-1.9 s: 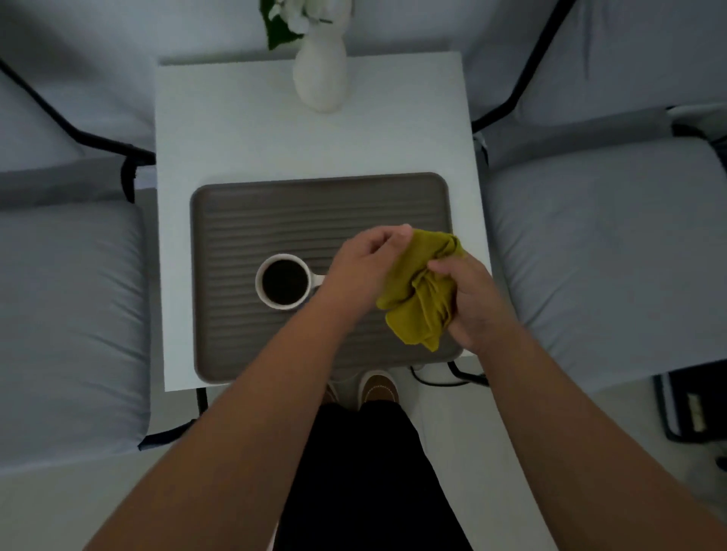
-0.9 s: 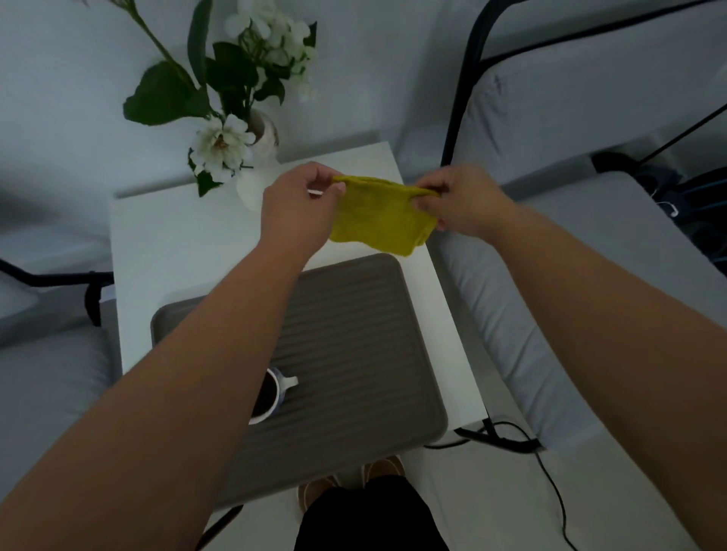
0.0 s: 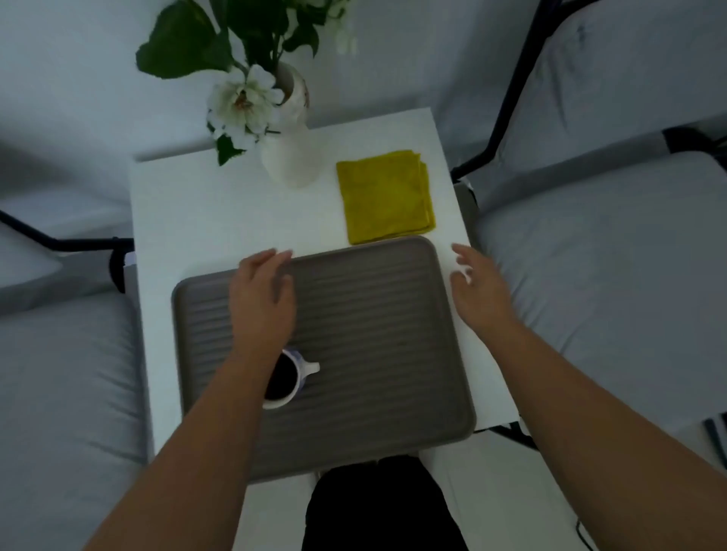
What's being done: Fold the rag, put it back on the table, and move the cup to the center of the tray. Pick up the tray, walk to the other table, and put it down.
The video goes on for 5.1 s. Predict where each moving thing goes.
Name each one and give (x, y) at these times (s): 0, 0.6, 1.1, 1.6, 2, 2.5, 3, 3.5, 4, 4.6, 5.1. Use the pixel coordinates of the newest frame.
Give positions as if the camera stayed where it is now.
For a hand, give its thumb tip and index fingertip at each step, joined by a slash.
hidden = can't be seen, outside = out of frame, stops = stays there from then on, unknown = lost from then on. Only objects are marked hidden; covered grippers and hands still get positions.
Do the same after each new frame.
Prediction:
blue and white cup of coffee: (279, 377) (279, 377) (276, 372) (314, 365) (328, 361) (328, 361) (332, 373) (408, 479) hidden hidden hidden
gray ribbed tray: (324, 354) (324, 354) (324, 354) (324, 354) (324, 354) (322, 351) (324, 368) (389, 487) hidden hidden hidden
left hand: (283, 279)/(287, 254) (174, 392)/(172, 377) (221, 385)/(248, 370) (257, 378)/(280, 366) (245, 380)/(265, 361) (179, 405)/(182, 385) (154, 412)/(160, 389) (65, 440)/(99, 383) unknown
right hand: (457, 273)/(453, 248) (358, 353)/(351, 340) (315, 370)/(307, 363) (351, 363)/(342, 356) (376, 355)/(367, 341) (456, 346)/(459, 327) (477, 371)/(480, 347) outside/(697, 538) unknown

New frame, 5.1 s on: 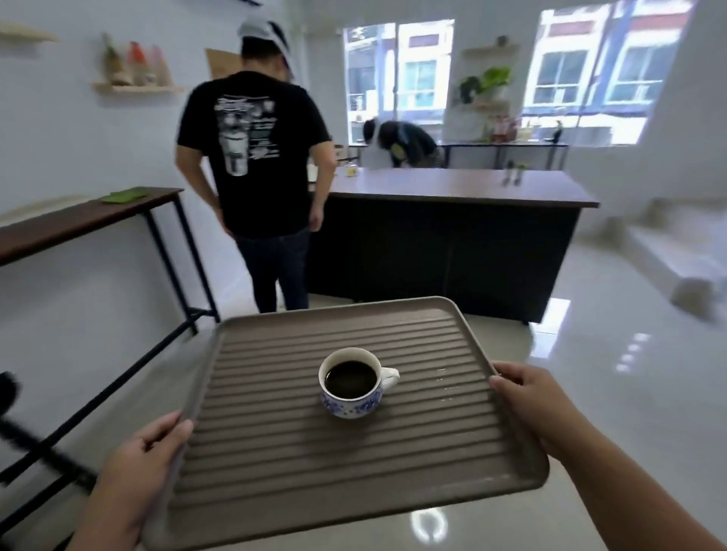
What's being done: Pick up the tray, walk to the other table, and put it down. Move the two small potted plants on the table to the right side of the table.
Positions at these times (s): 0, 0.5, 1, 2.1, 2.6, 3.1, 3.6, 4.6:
blue and white cup of coffee: (351, 383) (461, 274) (505, 219) (493, 177) (497, 182) stops
gray ribbed tray: (350, 407) (456, 289) (499, 230) (491, 183) (496, 188) stops
left hand: (191, 426)/(188, 417) (362, 274)/(364, 269) (431, 220)/(429, 219) (447, 179)/(446, 179) (456, 181)/(454, 181) (456, 185)/(453, 186) (493, 176)/(489, 175) (500, 172)/(495, 169)
right hand: (491, 377)/(474, 370) (565, 295)/(554, 284) (581, 233)/(574, 227) (538, 181)/(534, 181) (537, 187)/(534, 189) (538, 188)/(537, 188) (513, 181)/(511, 175) (511, 180)/(509, 176)

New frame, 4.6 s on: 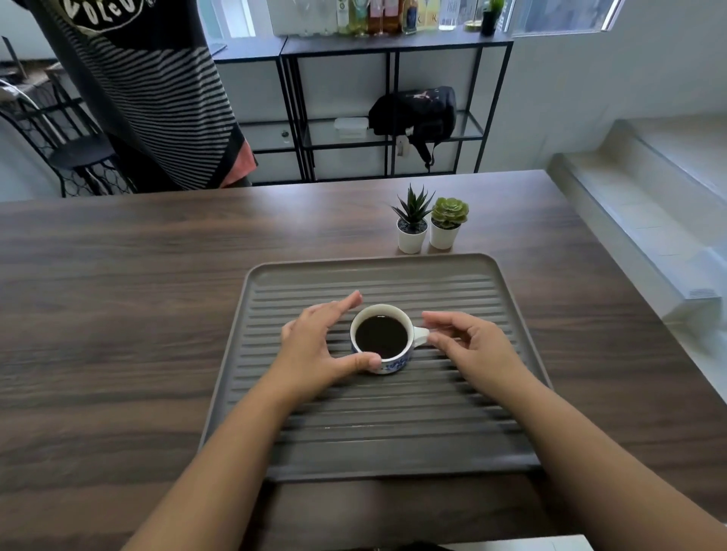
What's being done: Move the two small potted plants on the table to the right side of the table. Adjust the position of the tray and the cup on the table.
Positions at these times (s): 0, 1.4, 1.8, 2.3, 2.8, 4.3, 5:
blue and white cup of coffee: (383, 339) (368, 336) stops
round green succulent in white pot: (448, 223) (479, 189) (540, 164) (535, 179) stops
spiky dark succulent in white pot: (411, 224) (411, 224) (411, 224) (411, 224) (406, 220) (499, 180) (498, 183)
left hand: (383, 359)/(365, 291) (481, 216)/(466, 188) (529, 189)/(523, 163) (516, 196)/(506, 177) (412, 240)/(380, 232) (486, 186)/(470, 175) (264, 354)/(248, 336)
right hand: (430, 338)/(422, 315) (484, 202)/(485, 184) (541, 175)/(546, 163) (573, 178)/(572, 162) (427, 232)/(418, 212) (511, 208)/(512, 195) (529, 342)/(522, 320)

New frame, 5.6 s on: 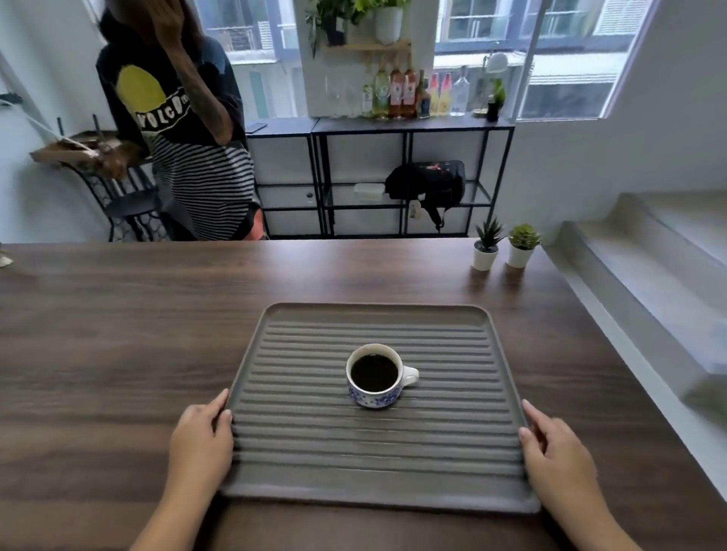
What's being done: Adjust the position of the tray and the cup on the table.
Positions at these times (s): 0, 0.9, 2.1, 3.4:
blue and white cup of coffee: (375, 376) (395, 328) stops
gray ribbed tray: (378, 395) (392, 344) (392, 338) (392, 338)
left hand: (222, 417)/(221, 394) (263, 358)/(264, 344) (389, 340)/(374, 307) (345, 409)/(356, 396)
right hand: (522, 432)/(520, 399) (526, 372)/(525, 354) (423, 323)/(415, 313) (457, 411)/(455, 408)

